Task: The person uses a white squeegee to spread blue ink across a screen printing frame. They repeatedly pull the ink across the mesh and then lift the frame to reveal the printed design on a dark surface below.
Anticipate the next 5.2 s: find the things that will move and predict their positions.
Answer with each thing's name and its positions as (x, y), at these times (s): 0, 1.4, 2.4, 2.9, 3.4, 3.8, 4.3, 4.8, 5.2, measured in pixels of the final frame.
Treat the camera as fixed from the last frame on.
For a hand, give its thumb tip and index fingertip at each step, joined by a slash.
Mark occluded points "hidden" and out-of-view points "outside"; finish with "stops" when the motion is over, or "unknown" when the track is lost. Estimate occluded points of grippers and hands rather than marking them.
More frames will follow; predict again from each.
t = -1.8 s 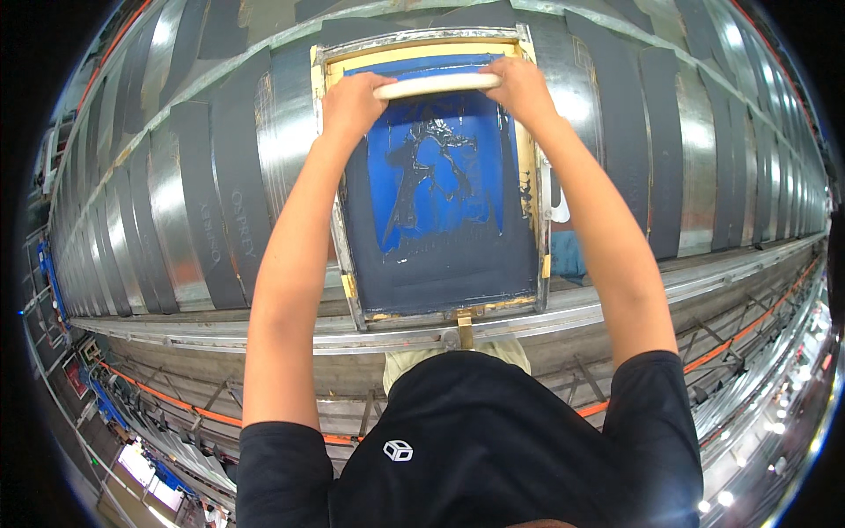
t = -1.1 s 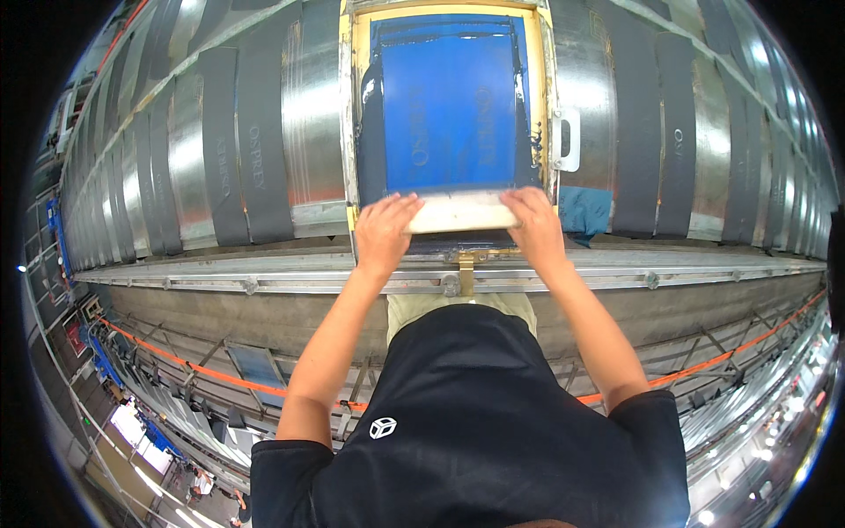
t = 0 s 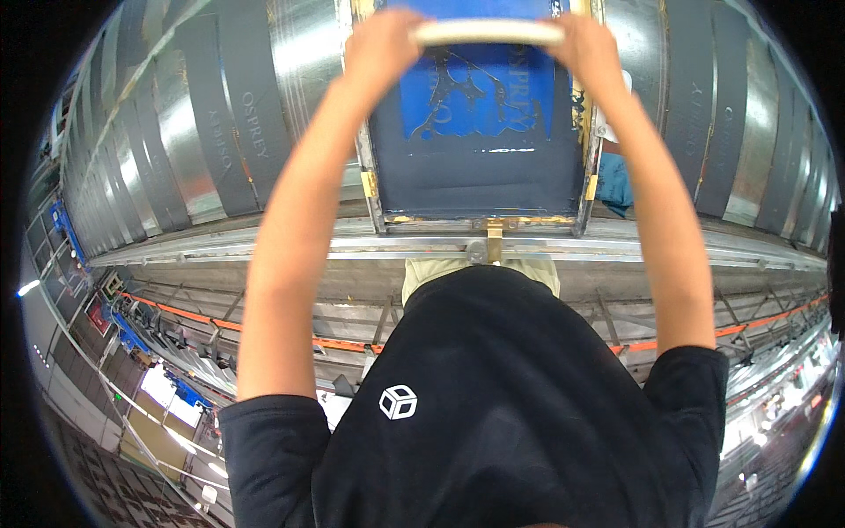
white squeegee: (487, 33) (305, 201) (283, 196) (226, 53) (273, 187) (246, 121) (249, 81) (267, 201) (239, 50)
screen printing frame with blue mesh: (477, 77) (250, 127) (233, 136) (217, 134) stops
left hand: (416, 38)/(424, 24) (274, 221)/(273, 200) (249, 213)/(251, 194) (204, 78)/(212, 57) (241, 194)/(249, 177) (215, 139)/(219, 122) (218, 105)/(224, 85) (239, 210)/(243, 192) (208, 79)/(213, 60)
right hand: (547, 45)/(546, 24) (361, 54)/(368, 47) (330, 64)/(339, 52) (253, 41)/(253, 23) (315, 193)/(295, 172) (291, 112)/(271, 93) (290, 71)/(281, 55) (306, 202)/(286, 182) (278, 38)/(270, 25)

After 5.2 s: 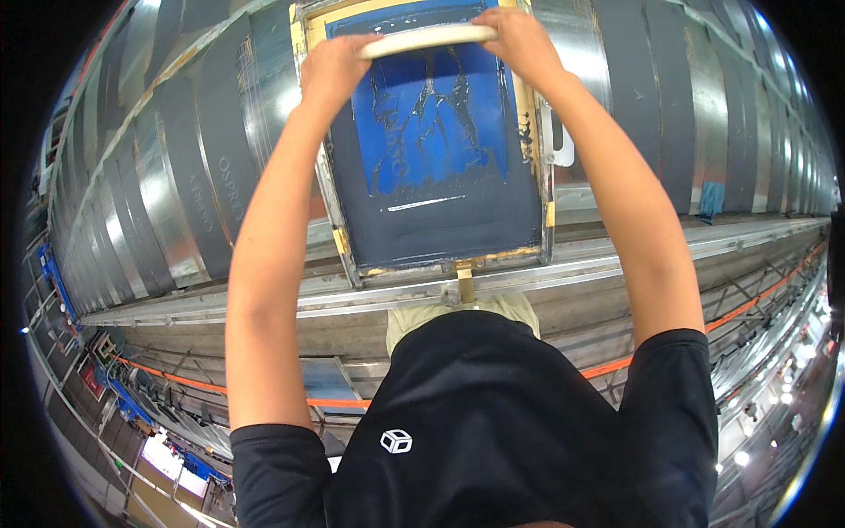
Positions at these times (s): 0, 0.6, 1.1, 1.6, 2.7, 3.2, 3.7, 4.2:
white squeegee: (426, 38) (439, 117) (449, 186) (461, 225) (265, 267) (271, 294) (226, 178) (220, 172)
screen printing frame with blue mesh: (434, 129) (434, 129) (434, 129) (435, 129) (218, 192) (224, 192) (235, 181) (235, 181)
left hand: (363, 60)/(376, 39) (353, 28)/(359, 10) (384, 197)/(401, 177) (404, 246)/(417, 220) (245, 286)/(239, 264) (249, 308)/(243, 290) (201, 205)/(200, 183) (196, 193)/(199, 174)
right hand: (481, 42)/(475, 24) (472, 9)/outside (504, 189)/(492, 166) (548, 102)/(558, 88) (291, 131)/(298, 122) (290, 128)/(296, 118) (289, 145)/(300, 127) (254, 169)/(239, 151)

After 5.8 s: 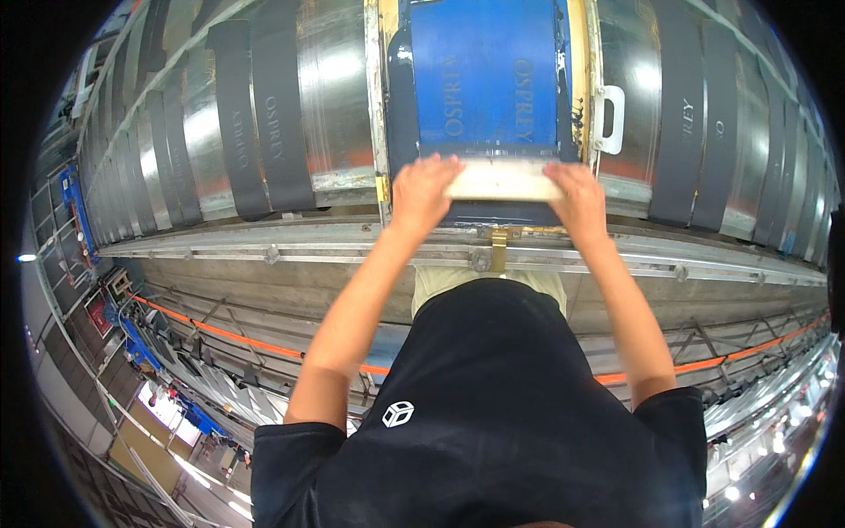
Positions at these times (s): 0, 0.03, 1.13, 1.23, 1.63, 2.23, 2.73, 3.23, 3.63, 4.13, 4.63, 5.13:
white squeegee: (503, 180) (502, 192) outside (409, 27) (445, 133) (490, 179) (483, 115) (495, 75) (494, 203) outside (497, 116) (500, 195)
left hand: (439, 185)/(460, 163) (440, 197)/(460, 175) (387, 45)/(377, 31) (390, 74)/(379, 60) (444, 174)/(436, 158) (444, 188)/(447, 165) (434, 122)/(442, 102) (434, 81)/(444, 64) (429, 209)/(449, 185) (425, 14)/outside (437, 113)/(446, 102) (446, 207)/(458, 185)
right hand: (556, 195)/(548, 168) (554, 207)/(547, 180) (645, 241)/(654, 227) (644, 242)/(652, 229) (627, 194)/(635, 175) (539, 183)/(536, 164) (541, 112)/(535, 92) (555, 93)/(544, 64) (548, 220)/(541, 192) (549, 10)/outside (557, 131)/(549, 106) (599, 116)/(611, 99)

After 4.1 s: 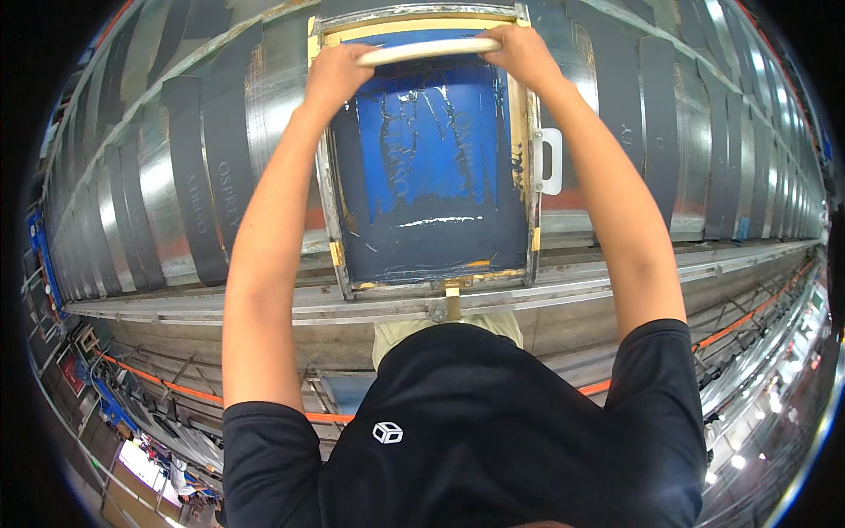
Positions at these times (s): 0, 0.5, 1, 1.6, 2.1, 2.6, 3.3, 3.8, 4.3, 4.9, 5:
white squeegee: (429, 50) (440, 170) (449, 246) (358, 262) (249, 269) (245, 287) (219, 160) (228, 192) (232, 244) (226, 138) (230, 178)
screen printing frame with blue mesh: (429, 145) (429, 145) (428, 148) (323, 151) (217, 186) stops
left hand: (367, 71)/(378, 51) (382, 173)/(390, 161) (399, 263)/(408, 242) (314, 286)/(321, 262) (227, 286)/(225, 267) (218, 304)/(220, 285) (190, 186)/(194, 165) (202, 205)/(206, 189) (206, 254)/(209, 236) (199, 155)/(203, 143) (201, 189)/(207, 179)
right hand: (487, 55)/(480, 38) (499, 176)/(489, 153) (539, 157)/(550, 136) (451, 101)/(453, 95) (301, 140)/(304, 133) (298, 137)/(304, 127) (270, 153)/(273, 128) (265, 188)/(251, 171) (271, 243)/(251, 223) (262, 133)/(253, 119) (266, 172)/(254, 157)

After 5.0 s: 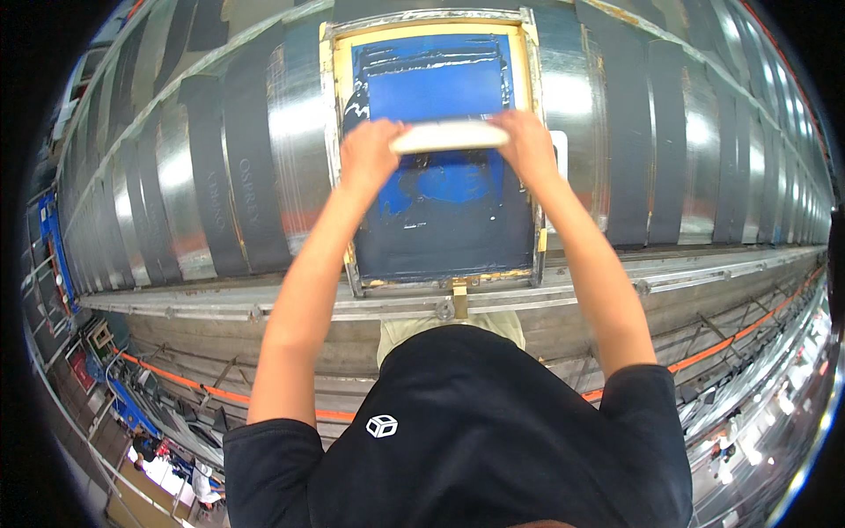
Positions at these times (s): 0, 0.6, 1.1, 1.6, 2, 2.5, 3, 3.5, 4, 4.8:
white squeegee: (449, 136) (449, 174) (439, 38) (448, 190) (451, 246) (431, 245) (271, 260) (269, 284) (252, 216) (255, 237)
screen printing frame with blue mesh: (440, 148) (440, 148) (440, 148) (440, 148) (430, 155) (401, 144) (238, 190) (235, 199) (242, 183) (242, 183)
left hand: (394, 140)/(405, 130) (388, 183)/(407, 164) (386, 50)/(395, 36) (392, 191)/(405, 181) (401, 257)/(413, 237) (378, 268)/(386, 247) (247, 278)/(246, 260) (239, 296)/(242, 279) (223, 229)/(226, 213) (231, 239)/(235, 227)
right hand: (502, 141)/(492, 121) (507, 180)/(493, 153) (484, 44)/(487, 31) (502, 195)/(491, 172) (529, 180)/(542, 157) (526, 93)/(527, 88) (323, 133)/(329, 128) (317, 136)/(323, 129) (321, 148)/(331, 133) (292, 233)/(276, 215)

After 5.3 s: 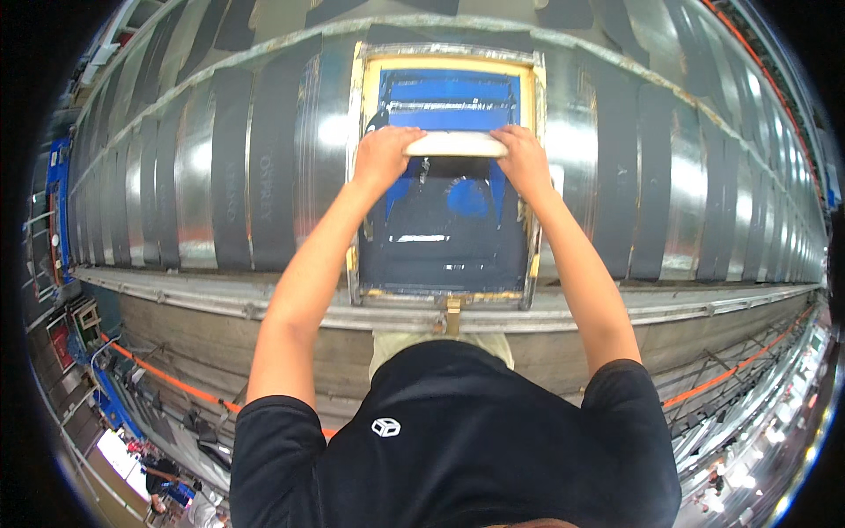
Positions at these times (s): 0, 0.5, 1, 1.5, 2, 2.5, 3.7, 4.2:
white squeegee: (454, 144) (448, 144) (425, 260) (455, 94) (456, 132) (450, 262) (275, 260) (270, 289)
screen printing frame with blue mesh: (448, 174) (448, 174) (448, 174) (448, 174) (448, 174) (448, 174) (259, 175) (257, 190)
left hand: (403, 148)/(424, 133) (408, 139)/(415, 130) (376, 269)/(396, 252) (410, 97)/(426, 86) (412, 130)/(424, 124) (398, 271)/(414, 254) (247, 274)/(252, 252) (240, 295)/(246, 277)
right hand: (504, 157)/(495, 135) (487, 149)/(485, 138) (472, 266)/(467, 248) (501, 103)/(493, 86) (500, 144)/(495, 128) (498, 240)/(501, 217) (345, 146)/(351, 140) (342, 146)/(347, 141)

